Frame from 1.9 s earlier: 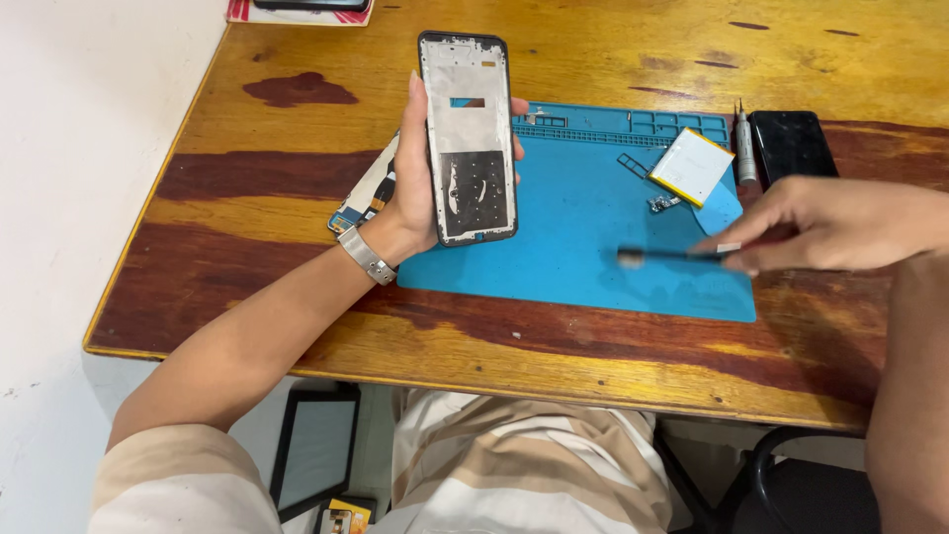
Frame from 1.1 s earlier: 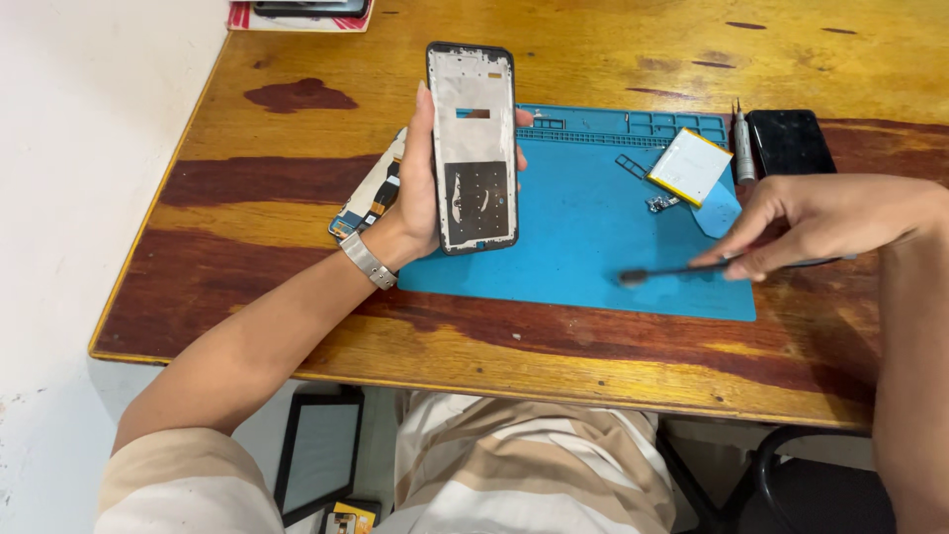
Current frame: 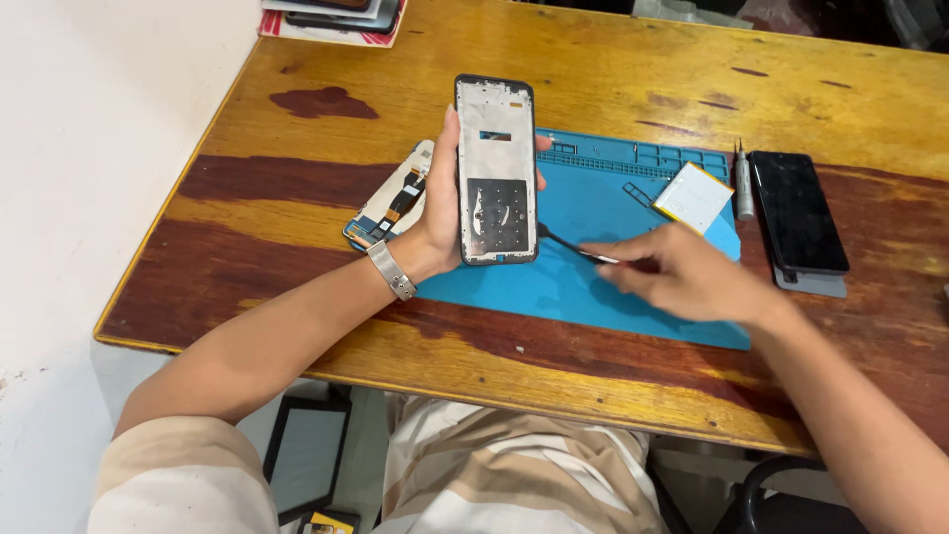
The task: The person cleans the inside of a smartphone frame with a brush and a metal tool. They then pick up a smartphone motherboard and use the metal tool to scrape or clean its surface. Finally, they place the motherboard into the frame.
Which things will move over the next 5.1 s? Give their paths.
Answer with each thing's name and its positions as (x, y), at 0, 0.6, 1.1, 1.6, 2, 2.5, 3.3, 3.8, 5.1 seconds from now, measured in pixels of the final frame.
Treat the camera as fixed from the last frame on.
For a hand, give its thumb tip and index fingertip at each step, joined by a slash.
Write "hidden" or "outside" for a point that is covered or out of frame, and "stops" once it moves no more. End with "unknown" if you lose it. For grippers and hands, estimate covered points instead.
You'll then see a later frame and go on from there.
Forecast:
smartphone mid-frame, silver with black rim: (495, 169) (465, 151) (445, 154) (411, 168) (502, 188) (514, 191) (543, 201) (528, 149) (588, 198)
black cleaning brush: (605, 258) (594, 293) (556, 259) (590, 296) (643, 164) (600, 266) (622, 211) (656, 214) (659, 222)
red-handled metal scraper tool: (608, 260) (615, 302) (561, 262) hidden hidden hidden hidden hidden hidden
left hand: (447, 105)/(534, 123) (413, 90)/(508, 101) (405, 89)/(499, 89) (436, 105)/(528, 115) (504, 136)/(564, 160) (495, 129)/(562, 154) (512, 149)/(565, 151) (489, 129)/(516, 113) (549, 217)/(527, 148)
right hand: (616, 281)/(592, 259) (609, 316)/(586, 302) (565, 272)/(546, 252) (605, 314)/(588, 313) (652, 175)/(658, 170) (610, 277)/(618, 278) (625, 214)/(635, 230) (658, 218)/(685, 242) (760, 185)/(837, 199)

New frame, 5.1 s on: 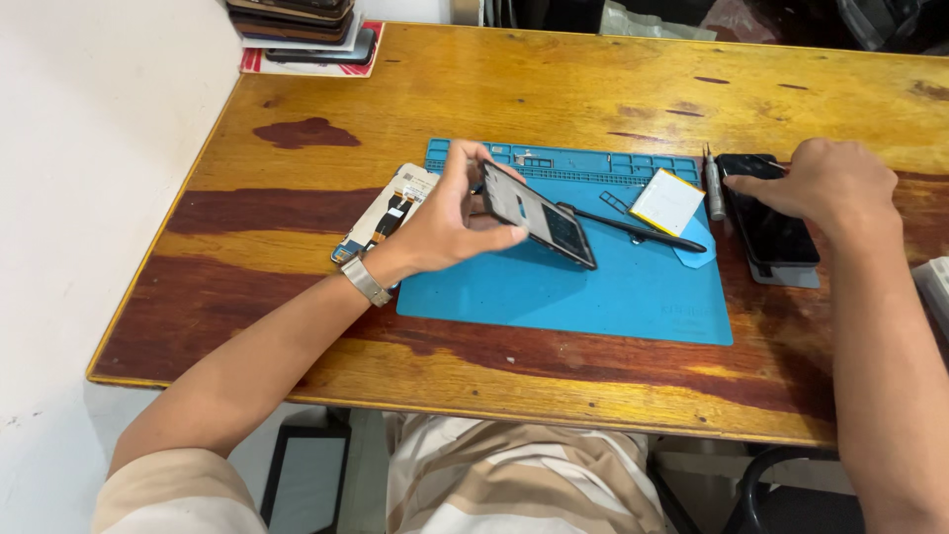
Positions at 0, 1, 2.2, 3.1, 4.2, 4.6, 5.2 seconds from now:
smartphone mid-frame, silver with black rim: (538, 217) (583, 234) stops
phone display panel with flex cable: (389, 217) (402, 224) (555, 237) (504, 231) (497, 223) (497, 222) (493, 229)
left hand: (523, 230)/(499, 165) (422, 245)/(373, 219) (535, 300)/(507, 160) (542, 235)/(553, 219) (533, 231)/(538, 212) (533, 234)/(539, 216) (536, 249)/(546, 228)
right hand: (730, 188)/(804, 198) (700, 179)/(744, 156) (590, 246)/(577, 240) (608, 221)/(592, 191) (597, 256)/(578, 216) (593, 258)/(575, 217) (596, 269)/(576, 222)

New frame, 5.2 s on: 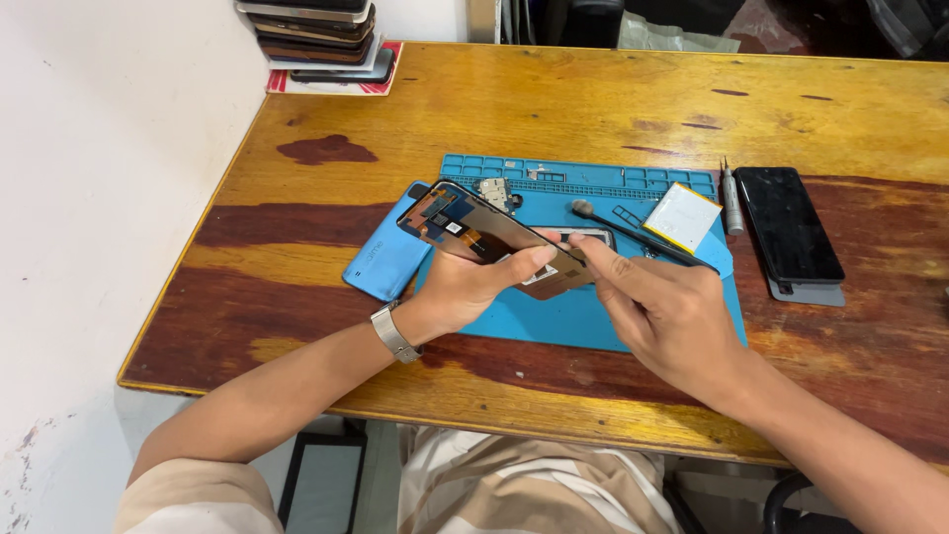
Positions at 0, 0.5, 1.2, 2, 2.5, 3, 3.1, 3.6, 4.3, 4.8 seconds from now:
phone display panel with flex cable: (497, 240) (500, 246) (504, 249) (525, 256) (524, 266) (531, 270) stops
red-handled metal scraper tool: hidden hidden hidden (641, 193) (717, 222) (715, 237) (715, 238) (715, 247) (730, 246) (725, 249)
left hand: (541, 259)/(552, 238) (544, 268)/(557, 249) (551, 271)/(561, 251) (551, 285)/(559, 229) (556, 253)/(567, 242) (565, 265)/(575, 258) (564, 264)/(575, 256) (565, 268)/(576, 261) stops
right hand: (601, 279)/(580, 233) (598, 278)/(581, 235) (595, 280)/(579, 232) (635, 216)/(622, 212) (754, 218)/(736, 196) (750, 236)/(739, 213) (750, 236)/(739, 213) (755, 254)/(756, 222) (777, 257)/(770, 231) (771, 257)/(765, 227)

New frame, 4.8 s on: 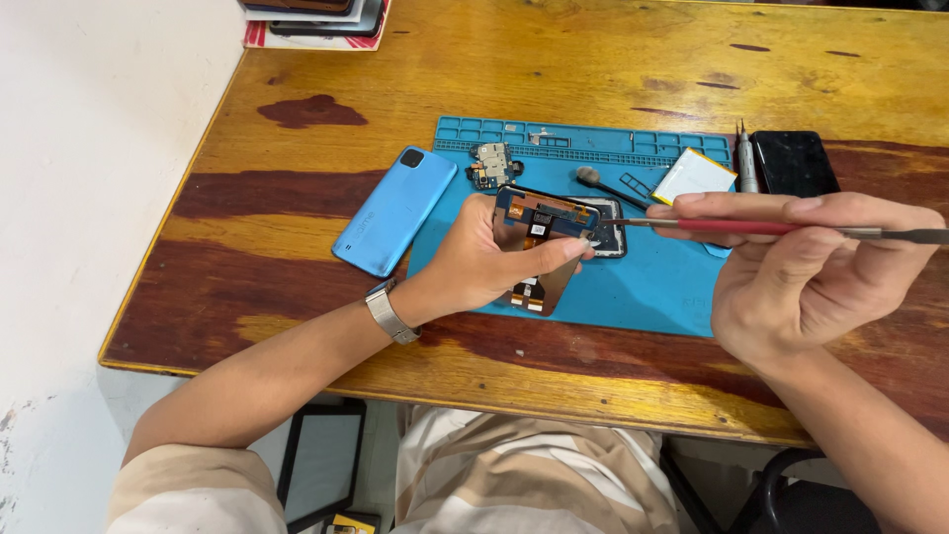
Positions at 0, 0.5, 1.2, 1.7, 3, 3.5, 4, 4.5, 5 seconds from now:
red-handled metal scraper tool: (756, 227) (754, 229) (710, 236) (718, 224) (700, 171) (689, 172) (702, 185) (740, 193) (742, 199)
left hand: (575, 252)/(585, 237) (575, 252)/(587, 237) (575, 249)/(587, 233) (573, 255)/(583, 233) (580, 259)/(594, 230) (579, 255)/(585, 241) (572, 241)/(588, 222) stops
right hand: (812, 237)/(803, 201) (806, 240)/(797, 211) (654, 228)/(725, 211) (670, 220)/(725, 196) (749, 123)/(763, 115) (736, 127)/(728, 124) (657, 193)/(632, 201) (709, 193)/(671, 190) (704, 204)/(672, 195)

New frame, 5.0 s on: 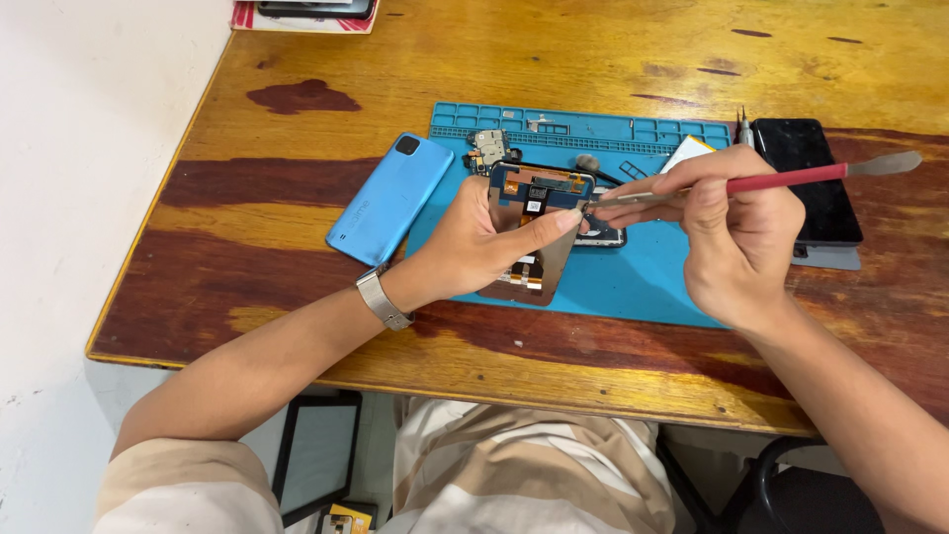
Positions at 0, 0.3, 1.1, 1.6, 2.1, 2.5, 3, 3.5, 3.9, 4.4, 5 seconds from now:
phone display panel with flex cable: (532, 234) (537, 236) (532, 233) (533, 234) (534, 233) (532, 233) (515, 230) (443, 214) (448, 214) (507, 213) (511, 198)
red-handled metal scraper tool: (741, 184) (745, 215) (707, 230) (687, 216) (690, 207) (684, 204) (707, 210) (685, 232) (664, 265) (655, 232) (641, 234)
left hand: (567, 223)/(580, 207) (570, 232)/(582, 221) (566, 223)/(580, 204) (569, 225)/(580, 206) (570, 226)/(581, 205) (571, 227)/(580, 212) (538, 184)/(534, 175) (446, 142)/(492, 176) (452, 126)/(497, 182) (489, 125)/(526, 163) (526, 148)/(535, 144)
right hand: (703, 189)/(670, 181) (684, 210)/(665, 200) (632, 219)/(629, 215) (622, 212)/(620, 213) (622, 209)/(619, 215) (622, 210)/(620, 215) (639, 216)/(627, 217) (623, 232)/(612, 235) (595, 257)/(601, 250) (619, 208)/(621, 192) (607, 203)/(584, 176)

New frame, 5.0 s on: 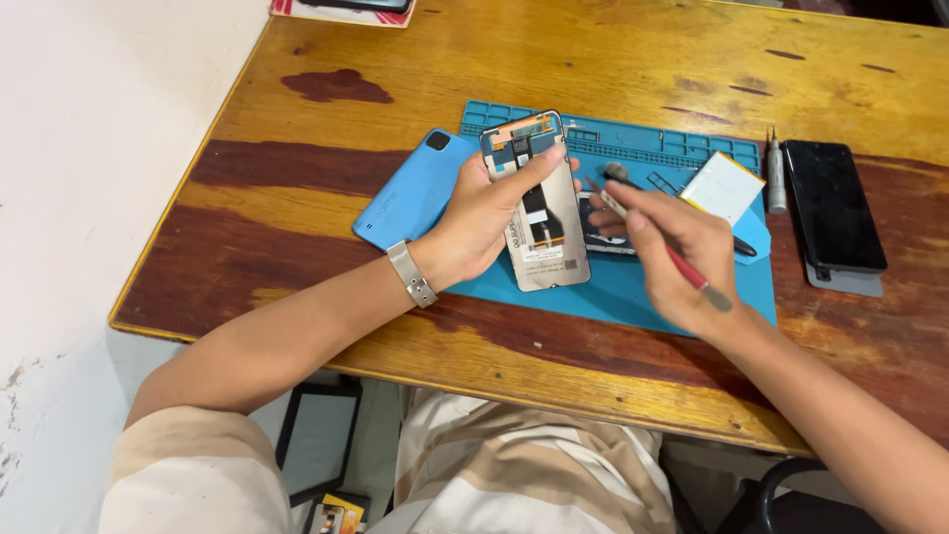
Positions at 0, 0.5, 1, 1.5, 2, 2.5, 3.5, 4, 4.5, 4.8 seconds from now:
phone display panel with flex cable: (535, 200) (531, 200) (531, 199) (533, 211) (529, 202) (524, 206) (521, 207) (524, 208) (520, 207) (514, 202)
red-handled metal scraper tool: (661, 245) (647, 265) (638, 268) (633, 262) (639, 269) (626, 285) (623, 293) (622, 293) (619, 290) (624, 303)
left hand: (555, 152)/(563, 149) (554, 158)/(558, 155) (549, 152)/(557, 153) (552, 163)/(557, 163) (545, 155)/(549, 157) (538, 146)/(538, 154) (531, 144)/(533, 154) (540, 152)/(543, 157) (544, 152)/(543, 163) (532, 141)/(535, 148)
right hand: (630, 212)/(608, 184) (613, 235)/(593, 203) (610, 238)/(590, 204) (603, 239)/(584, 200) (608, 238)/(587, 207) (595, 262)/(576, 224) (596, 266)/(573, 231) (595, 268)/(572, 227) (595, 265)/(572, 225) (601, 276)/(569, 245)

